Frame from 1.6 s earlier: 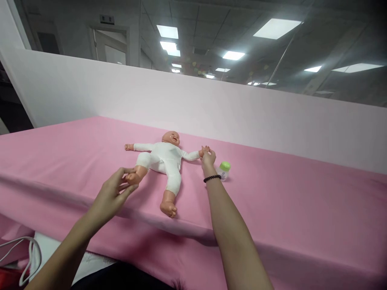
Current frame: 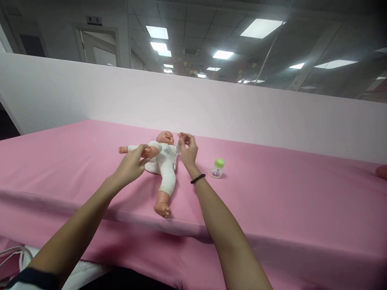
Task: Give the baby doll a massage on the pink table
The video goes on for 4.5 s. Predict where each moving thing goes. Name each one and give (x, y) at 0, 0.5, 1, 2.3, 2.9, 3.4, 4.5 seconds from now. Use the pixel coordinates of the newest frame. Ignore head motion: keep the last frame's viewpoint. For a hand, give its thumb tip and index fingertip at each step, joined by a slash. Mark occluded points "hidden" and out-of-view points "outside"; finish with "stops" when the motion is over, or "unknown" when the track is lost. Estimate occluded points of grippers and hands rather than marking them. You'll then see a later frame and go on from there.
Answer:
left hand: (147, 160)/(150, 153) (141, 164)/(144, 157) (121, 195)/(122, 184) (127, 183)/(125, 175) (147, 163)/(146, 161) (125, 192)/(122, 188) (123, 202)/(124, 191)
right hand: (182, 139)/(183, 136) (194, 139)/(195, 137) (202, 150)/(203, 151) (199, 142)/(201, 143) (183, 141)/(184, 138) (203, 146)/(203, 148) (204, 155)/(205, 151)

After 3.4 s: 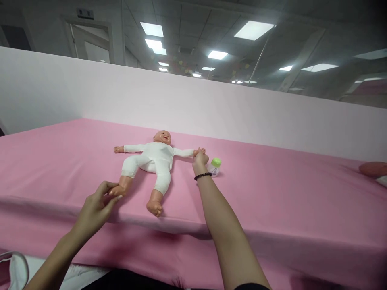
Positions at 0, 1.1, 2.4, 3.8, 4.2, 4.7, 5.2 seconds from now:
left hand: (121, 194)/(118, 189) (120, 203)/(120, 193) (120, 200)/(118, 191) (116, 191)/(123, 185) (124, 146)/(119, 149) (139, 142)/(137, 139) (136, 143)/(136, 140)
right hand: (199, 145)/(199, 148) (201, 154)/(201, 150) unknown

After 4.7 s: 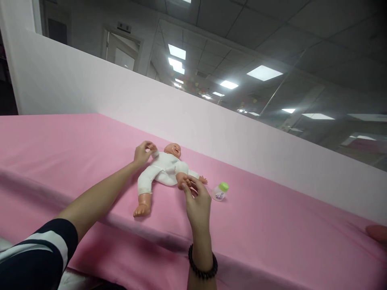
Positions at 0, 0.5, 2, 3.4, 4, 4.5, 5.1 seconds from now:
left hand: (154, 150)/(152, 145) (150, 150)/(150, 146) (148, 148)/(147, 146) (160, 160)/(164, 156) (149, 149)/(148, 147) (157, 154)/(161, 150) (146, 146)/(144, 144)
right hand: (184, 184)/(184, 177) (183, 192)/(182, 181) (178, 208)/(168, 197) (172, 180)/(161, 175) (190, 212)/(180, 202) (177, 184)/(172, 174) (188, 212)/(179, 202)

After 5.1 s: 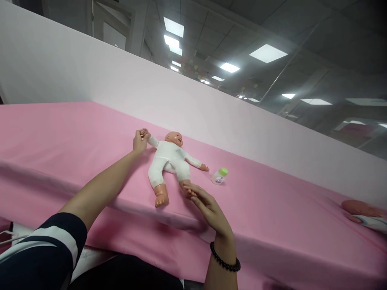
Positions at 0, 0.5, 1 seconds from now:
left hand: (146, 135)/(144, 133) (158, 144)/(161, 140) (141, 137)/(139, 136)
right hand: (192, 195)/(183, 186) (176, 172)/(170, 162) (191, 201)/(182, 192)

